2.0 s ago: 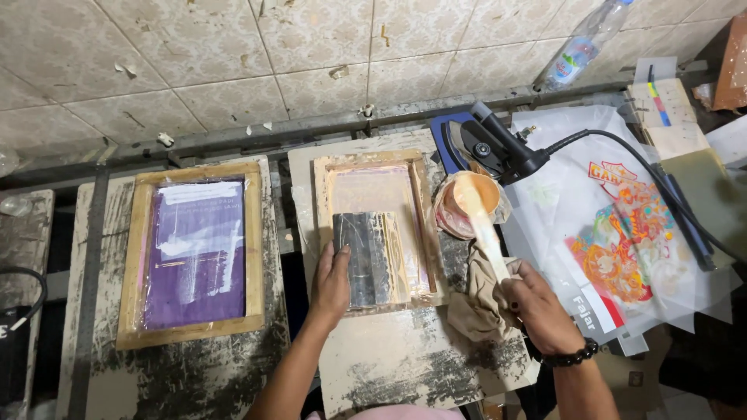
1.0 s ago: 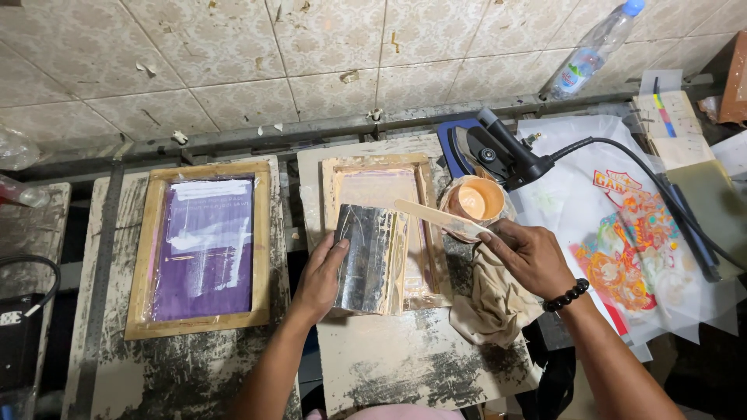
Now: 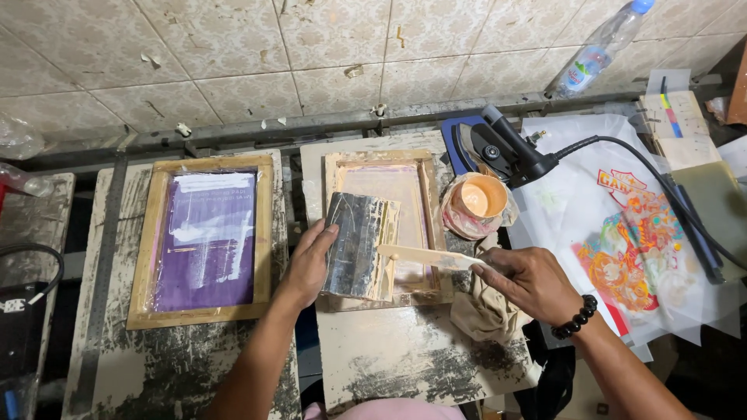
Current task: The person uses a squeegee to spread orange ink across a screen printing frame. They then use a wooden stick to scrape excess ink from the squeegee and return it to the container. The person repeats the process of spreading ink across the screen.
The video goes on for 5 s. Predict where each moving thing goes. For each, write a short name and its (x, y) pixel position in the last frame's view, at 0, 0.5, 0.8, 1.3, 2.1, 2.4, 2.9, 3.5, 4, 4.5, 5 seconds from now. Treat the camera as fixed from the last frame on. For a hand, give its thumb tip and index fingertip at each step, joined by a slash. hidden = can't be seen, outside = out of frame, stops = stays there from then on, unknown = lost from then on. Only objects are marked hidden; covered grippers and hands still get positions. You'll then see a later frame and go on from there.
metal-handled squeegee: (361, 247) (354, 238) (350, 228) (361, 243) (355, 233) (356, 235) (366, 250) (362, 271) (340, 274) (343, 276) (351, 279)
flat wooden stick: (432, 258) (427, 289) (457, 276) (470, 262) (450, 276) (448, 276) (450, 248) (444, 198) (402, 219) (394, 219) (395, 223)
left hand: (331, 229)/(320, 221) (326, 222)/(329, 215) (337, 232)/(307, 207) (355, 250)/(345, 247) (319, 239)/(346, 230) (338, 244)/(345, 234) (352, 252)/(350, 258) (340, 285)/(341, 283) (308, 289)/(319, 287) (323, 292)/(321, 287) (305, 296)/(330, 293)
right hand: (479, 263)/(484, 273) (475, 296)/(490, 307) (499, 287)/(506, 305) (523, 267)/(521, 284) (497, 274)/(502, 292) (496, 272)/(506, 293) (498, 246)/(524, 262) (484, 205)/(496, 225) (425, 244)/(420, 224) (416, 269)/(407, 235) (419, 268)/(409, 247)

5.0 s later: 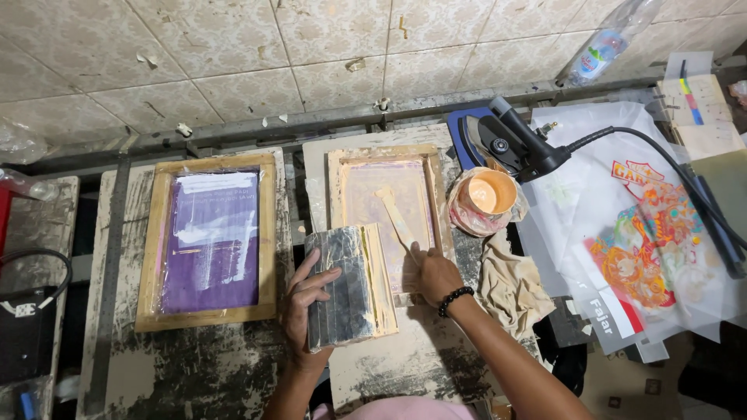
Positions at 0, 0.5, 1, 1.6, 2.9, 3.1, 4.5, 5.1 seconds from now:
metal-handled squeegee: (350, 286) (349, 292) (333, 289) stops
flat wooden stick: (398, 222) (396, 235) (382, 220) (380, 219) (378, 211) (377, 212) (379, 222) (413, 268)
left hand: (302, 306)/(329, 300) (295, 309)/(326, 304) (274, 309)/(308, 303) (298, 306)/(305, 301) (306, 306)/(304, 304) (310, 305)/(305, 304) (289, 312)/(303, 307) (274, 316)/(307, 310)
right hand: (423, 268)/(412, 246) (429, 266)/(419, 249) (408, 238)/(406, 249) (414, 245)/(414, 255) (405, 244)/(398, 230) (404, 254)/(388, 228) (415, 281)/(400, 257) (449, 284)/(437, 283)

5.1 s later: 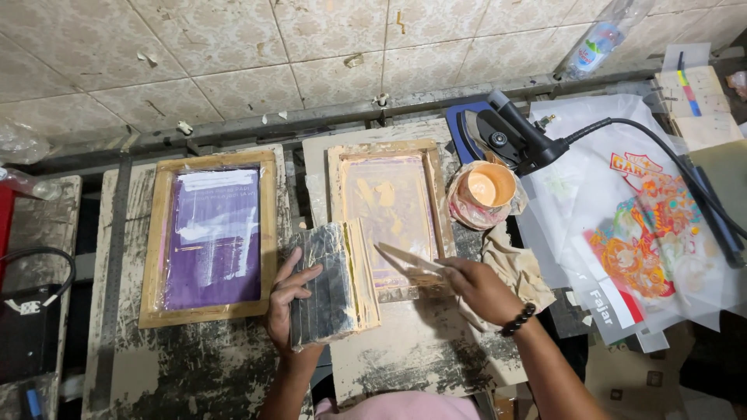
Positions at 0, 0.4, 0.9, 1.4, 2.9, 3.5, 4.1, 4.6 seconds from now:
metal-handled squeegee: (333, 281) (342, 279) (362, 261) (372, 260) (387, 167) (392, 191) (396, 227) (393, 241)
flat wooden stick: (413, 259) (515, 223) (493, 196) (497, 202) stops
left hand: (276, 304)/(308, 298) (289, 294)/(320, 290) (367, 281)/(345, 261) (373, 261)/(366, 265) (363, 252)/(357, 250) (363, 251)/(357, 250) (349, 249)/(353, 251) (341, 250)/(346, 253)
right hand: (449, 273)/(436, 273) (561, 255)/(546, 263) (500, 219)/(505, 202) (400, 301)/(383, 259) (410, 172)/(407, 170) (413, 191)/(413, 195) (416, 232)/(414, 230) (412, 258)/(410, 252)

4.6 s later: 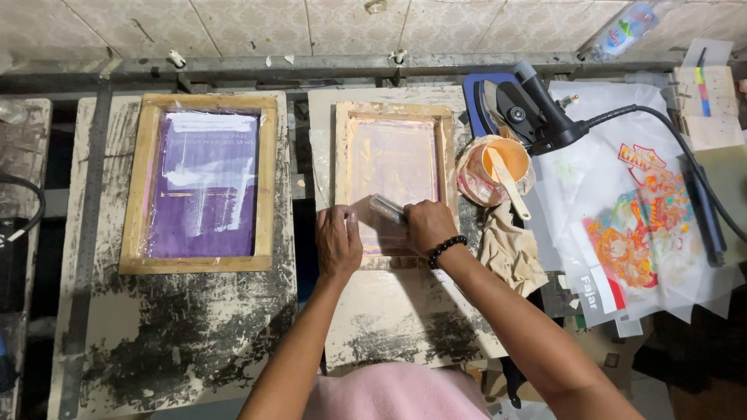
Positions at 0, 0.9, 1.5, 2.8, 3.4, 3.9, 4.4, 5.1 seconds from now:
metal-handled squeegee: (397, 212) (400, 197) (437, 163) (365, 194) (376, 203) (374, 206) stops
flat wooden stick: (509, 183) (509, 183) (509, 183) (508, 178) (496, 178) (462, 165) (462, 166) (456, 171)
left hand: (349, 215)/(353, 219) (338, 216)/(344, 221) (348, 216)/(348, 222) (334, 173)/(314, 176) (357, 174)/(338, 170) (356, 172)/(336, 170) (355, 172)/(335, 170) (355, 177)/(339, 178)
right hand: (414, 231)/(413, 225) (388, 213)/(400, 206) (438, 167)/(453, 171) (516, 195)/(528, 189) (531, 222)/(519, 206) (511, 187)/(499, 177) (512, 184)/(501, 176) (508, 189)/(499, 181)

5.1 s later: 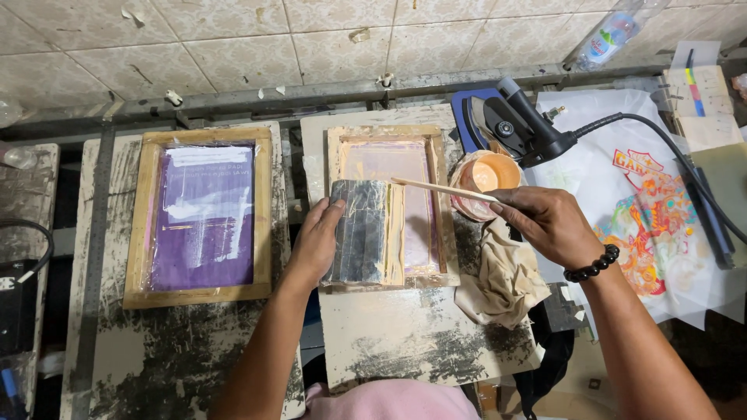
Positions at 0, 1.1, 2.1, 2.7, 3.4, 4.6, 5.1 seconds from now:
metal-handled squeegee: (365, 232) (356, 229) (335, 226) (336, 232) (351, 239) (344, 238) (342, 237)
flat wooden stick: (446, 190) (434, 238) (420, 196) (389, 212) (446, 192) (421, 225) (416, 255)
left hand: (345, 203)/(332, 203) (336, 201)/(325, 200) (310, 201)/(293, 201) (311, 207)/(296, 206) (330, 209)/(312, 204) (325, 211)/(317, 211) (316, 212)/(317, 211)
right hand: (495, 208)/(487, 200) (482, 254)/(472, 246) (441, 231)/(436, 207) (415, 259)/(409, 249) (490, 224)/(486, 221) (476, 247)/(463, 234) (475, 274)/(463, 263)

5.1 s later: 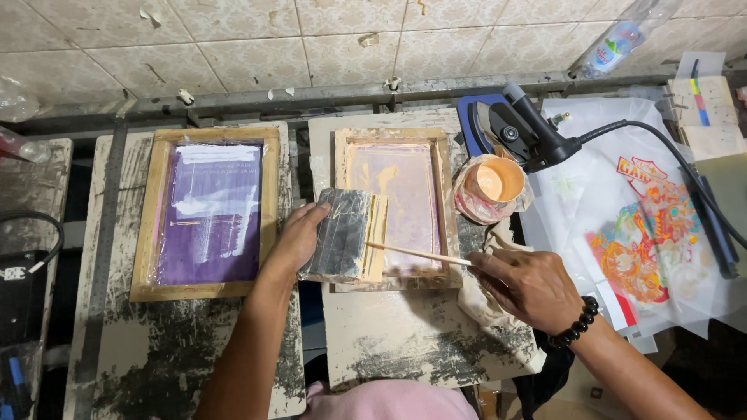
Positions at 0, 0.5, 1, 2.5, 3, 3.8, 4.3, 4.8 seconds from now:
metal-handled squeegee: (347, 234) (350, 236) (340, 227) (341, 235) (350, 241) (393, 230) (433, 210) (402, 158)
flat wooden stick: (420, 253) (421, 269) (426, 285) (421, 240) (525, 204) (502, 202) stops
left hand: (322, 209)/(322, 209) (329, 204)/(320, 203) (317, 199)/(308, 197) (318, 208)/(305, 207) (321, 216)/(311, 210) (372, 246)/(377, 240) (413, 289)/(406, 281) (362, 244)/(359, 237)
right hand: (478, 273)/(466, 262) (481, 292)/(473, 273) (484, 302)/(473, 288) (441, 282)/(437, 267) (551, 249)/(541, 239) (447, 288)/(442, 279) (435, 226)/(433, 227) (417, 171)/(416, 162)

